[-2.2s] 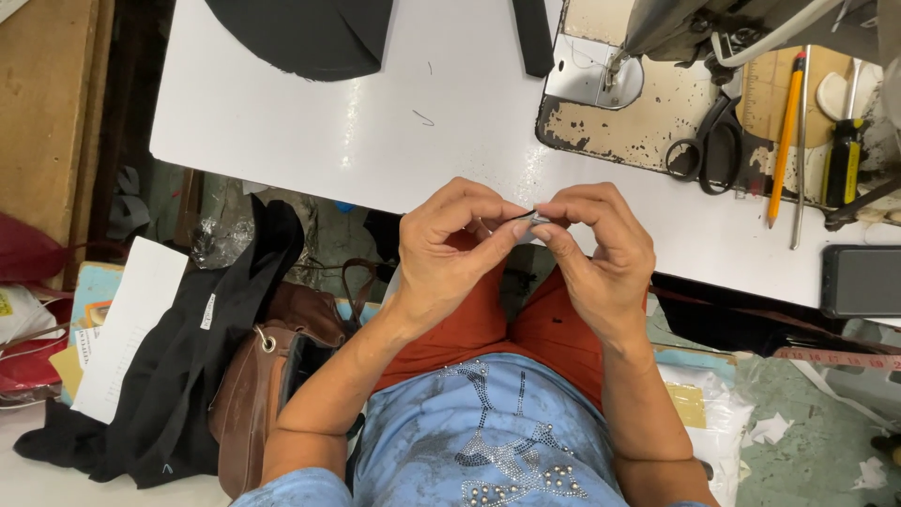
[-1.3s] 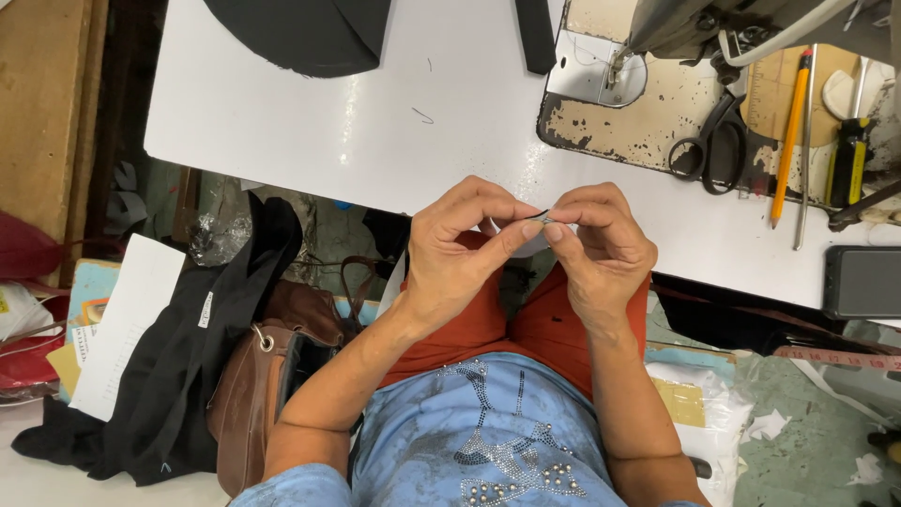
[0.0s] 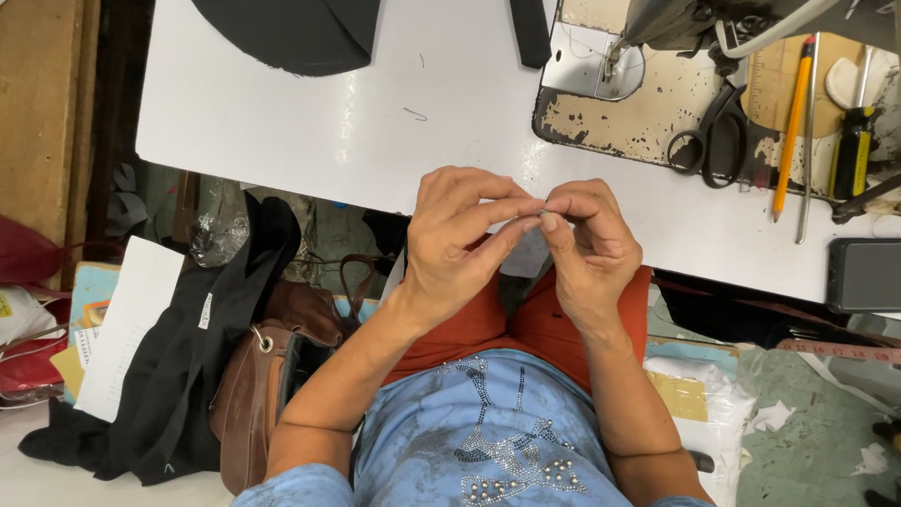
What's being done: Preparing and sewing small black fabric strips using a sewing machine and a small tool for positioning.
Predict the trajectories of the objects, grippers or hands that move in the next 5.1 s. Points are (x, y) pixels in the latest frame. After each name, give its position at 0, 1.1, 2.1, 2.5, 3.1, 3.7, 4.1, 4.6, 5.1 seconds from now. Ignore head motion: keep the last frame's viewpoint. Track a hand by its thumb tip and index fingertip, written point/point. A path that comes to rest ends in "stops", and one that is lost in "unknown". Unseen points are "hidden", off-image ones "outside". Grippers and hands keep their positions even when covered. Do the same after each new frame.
black fabric strip with grey backing: (528, 251) (530, 254) (516, 243) (522, 248) (555, 215) (547, 251) (545, 245) stops
left hand: (531, 213)/(536, 203) (525, 219)/(528, 209) (523, 224)/(525, 216) (531, 217)/(529, 208) (555, 224)/(544, 190) (552, 220)/(547, 208) (552, 224)/(551, 213) (544, 231)/(546, 212) (543, 236)/(548, 225)
right hand: (546, 209)/(548, 208) (542, 212)/(548, 206) (536, 220)/(543, 213) (546, 211)/(550, 210) (556, 226)/(566, 201) (588, 220)/(581, 194) (567, 224)/(565, 216) (552, 228)/(561, 219) (550, 233)/(557, 228)

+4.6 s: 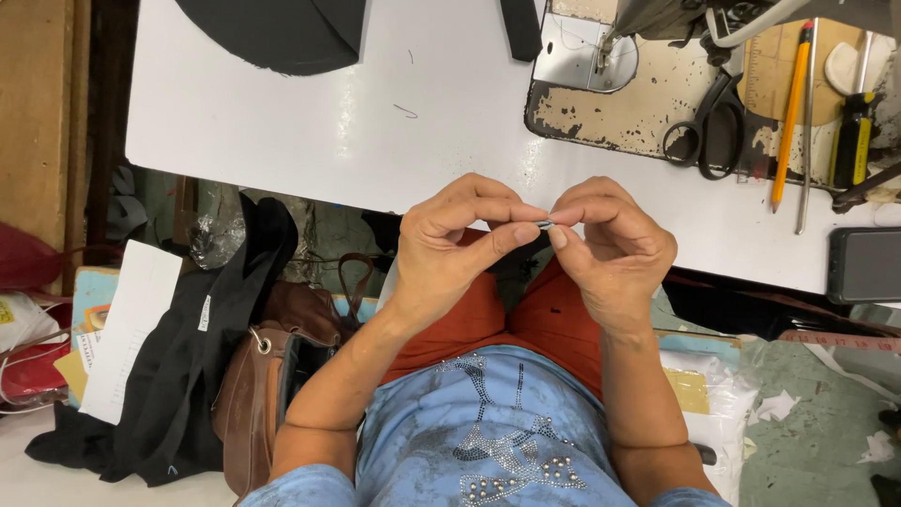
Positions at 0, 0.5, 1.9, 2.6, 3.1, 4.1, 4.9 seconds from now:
black fabric strip with grey backing: (532, 245) (533, 243) (540, 209) (563, 222) (567, 220) (585, 200) (592, 193)
left hand: (535, 228)/(537, 208) (534, 233)/(539, 221) (524, 209)/(527, 211) (541, 228)/(551, 228) (535, 231)/(552, 234) (540, 252)/(540, 237) (542, 240)/(538, 245)
right hand: (544, 223)/(554, 214) (542, 229)/(549, 224) (539, 221)/(543, 212) (553, 230)/(563, 228) (555, 232)/(566, 228) (536, 250)/(556, 248) (538, 244)/(551, 244)

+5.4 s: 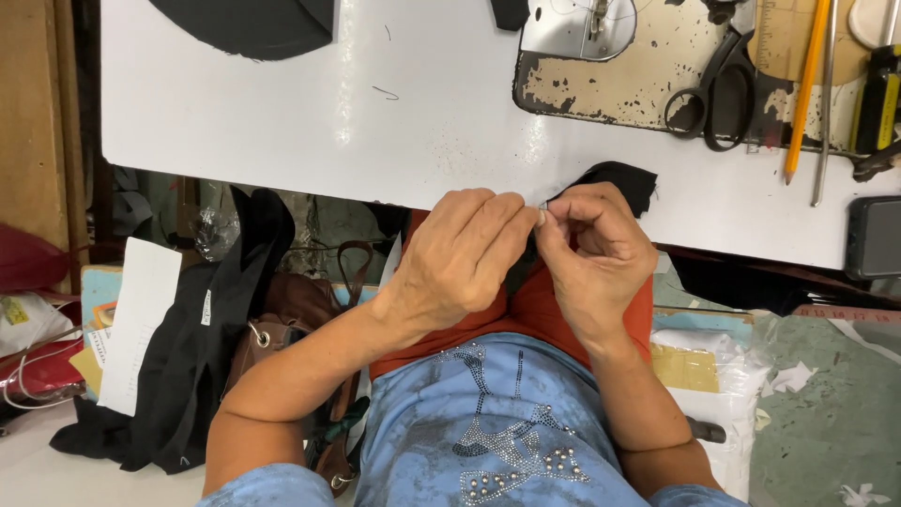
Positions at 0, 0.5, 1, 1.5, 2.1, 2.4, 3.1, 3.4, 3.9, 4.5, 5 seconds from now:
black fabric strip with grey backing: (602, 180) (558, 147) (557, 158) (572, 144) (590, 140) (589, 159) (567, 143) (563, 143) (553, 142) (532, 113) (519, 105)
screwdriver with black and yellow handle: (881, 82) (881, 82) (881, 82) (881, 82) (881, 82) (881, 82) (881, 82) (881, 82) (881, 82) (881, 82) (816, 119)
left hand: (525, 210)/(529, 213) (533, 208)/(532, 210) (532, 213)/(528, 202) (529, 210)/(529, 207) (560, 214)/(558, 217) (560, 204)/(551, 220) (566, 212)/(565, 219) (559, 212)/(563, 203) (560, 219)/(558, 208) (530, 182)/(531, 194) (498, 138)/(488, 163)
right hand: (540, 206)/(548, 206) (544, 205)/(550, 200) (545, 209)/(556, 203) (538, 212)/(550, 209) (564, 193)/(575, 195) (563, 206)/(579, 208) (564, 206)/(579, 203) (562, 204)/(583, 201) (558, 206)/(579, 210) (635, 184)/(634, 172) (852, 75)/(857, 62)

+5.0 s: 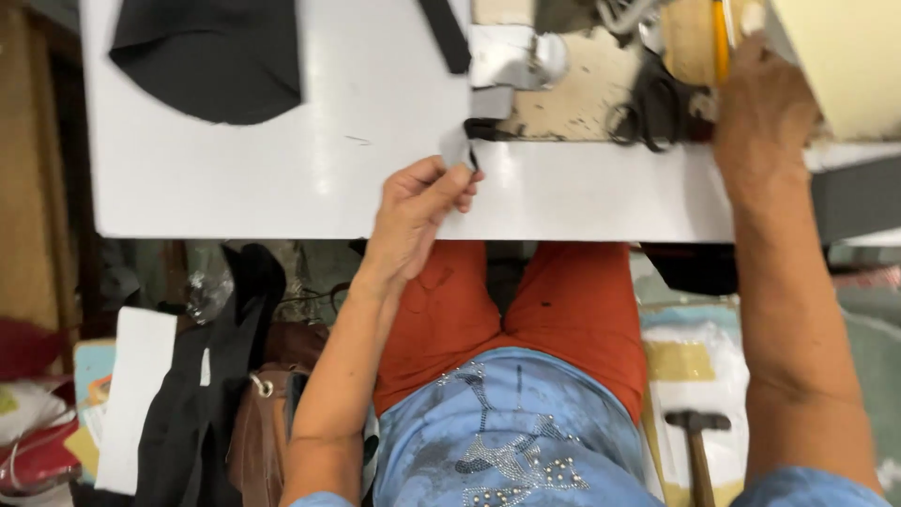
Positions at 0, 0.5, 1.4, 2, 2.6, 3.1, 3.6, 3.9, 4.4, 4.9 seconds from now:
black fabric strip with grey backing: (472, 135) (452, 121) (456, 124) (419, 73) (459, 61) (422, 59) (431, 70) (430, 74) (423, 77) (465, 60)
screwdriver with black and yellow handle: (715, 111) (687, 142) (475, 223) (441, 168) (436, 150) (431, 132) (433, 133) (433, 133) (435, 134) (450, 177)
left hand: (458, 166)/(453, 189) (429, 152)/(446, 154) (441, 160)/(458, 163) (434, 99)/(434, 120) (463, 100)/(440, 115) (441, 93)/(432, 113) (453, 107)/(442, 121) (453, 104)/(443, 110) (450, 114)/(437, 107) (480, 94)/(465, 93)
right hand: (758, 75)/(759, 64) (685, 135)/(684, 89) (503, 230)/(481, 208) (443, 179)/(453, 148) (448, 139)/(465, 118) (460, 90)/(462, 71) (473, 95)/(477, 89) (470, 94)/(470, 88) (451, 99)/(454, 90) (502, 93)/(493, 74)

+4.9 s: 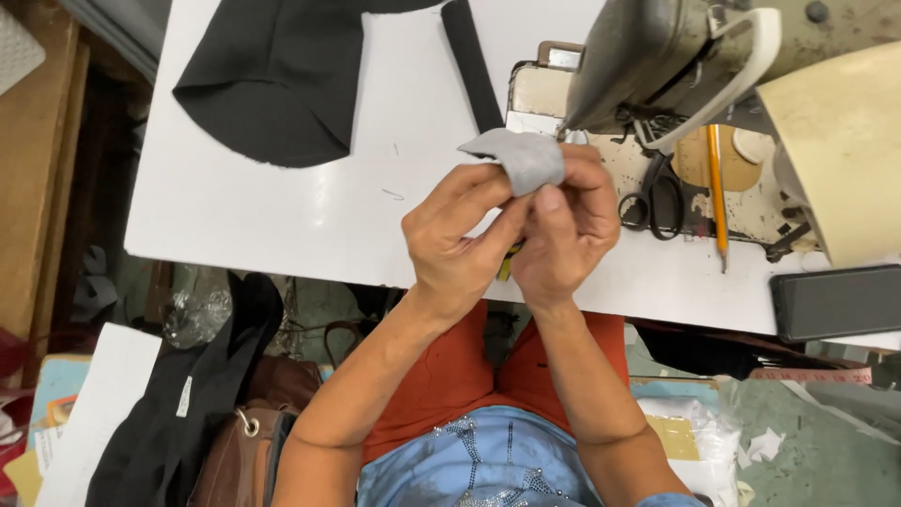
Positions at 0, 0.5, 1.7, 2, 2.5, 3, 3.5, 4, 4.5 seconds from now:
black fabric strip with grey backing: (524, 158) (431, 139) (437, 140) (442, 142) (446, 144) (444, 150) stops
screwdriver with black and yellow handle: (508, 259) (497, 280) (475, 247) (470, 235) (484, 232) (490, 234) stops
left hand: (533, 188)/(523, 187) (435, 161)/(439, 149) (407, 155)/(431, 148) (416, 158)/(440, 154) (422, 156)/(447, 157) (426, 158)/(449, 160) (431, 163)/(454, 163) (423, 164)/(445, 163) (435, 172)/(452, 168)
right hand: (552, 189)/(542, 170) (510, 196)/(508, 171) (482, 242)/(457, 202) (475, 251)/(458, 207) (480, 242)/(470, 200) (486, 243)/(472, 204) stops

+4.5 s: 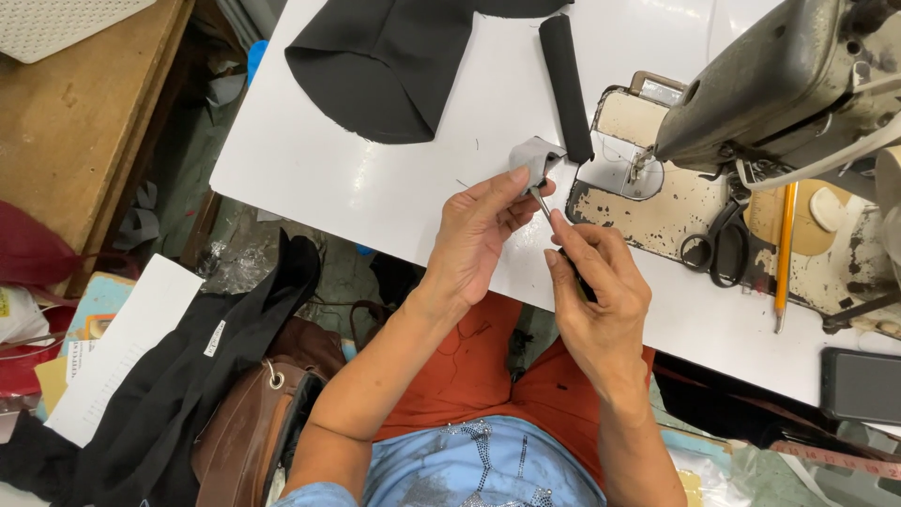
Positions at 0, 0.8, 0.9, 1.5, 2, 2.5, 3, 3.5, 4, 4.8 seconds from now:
black fabric strip with grey backing: (534, 158) (523, 172) (528, 172) (592, 199) (595, 225) (641, 275) (632, 301) (612, 313) (611, 266) (639, 320)
screwdriver with black and yellow handle: (566, 248) (556, 264) (559, 265) (602, 267) (614, 298) (626, 330) (639, 363) (614, 363) (609, 389) (633, 411)
left hand: (525, 172)/(538, 172) (546, 196)/(543, 202) (548, 200)/(541, 203) (616, 223)/(606, 200) (593, 254)/(597, 249) (639, 284)/(598, 308) (626, 305)/(632, 314) (612, 323)/(610, 345) (605, 285)/(615, 292) (658, 338)/(680, 365)
right hand: (556, 250)/(554, 213) (544, 268)/(569, 221) (549, 268)/(593, 205) (592, 261)/(608, 218) (622, 302)/(646, 270) (664, 363)/(673, 326) (628, 367)/(689, 353) (609, 372)/(643, 359) (578, 421)/(627, 365) (617, 414)/(649, 399)

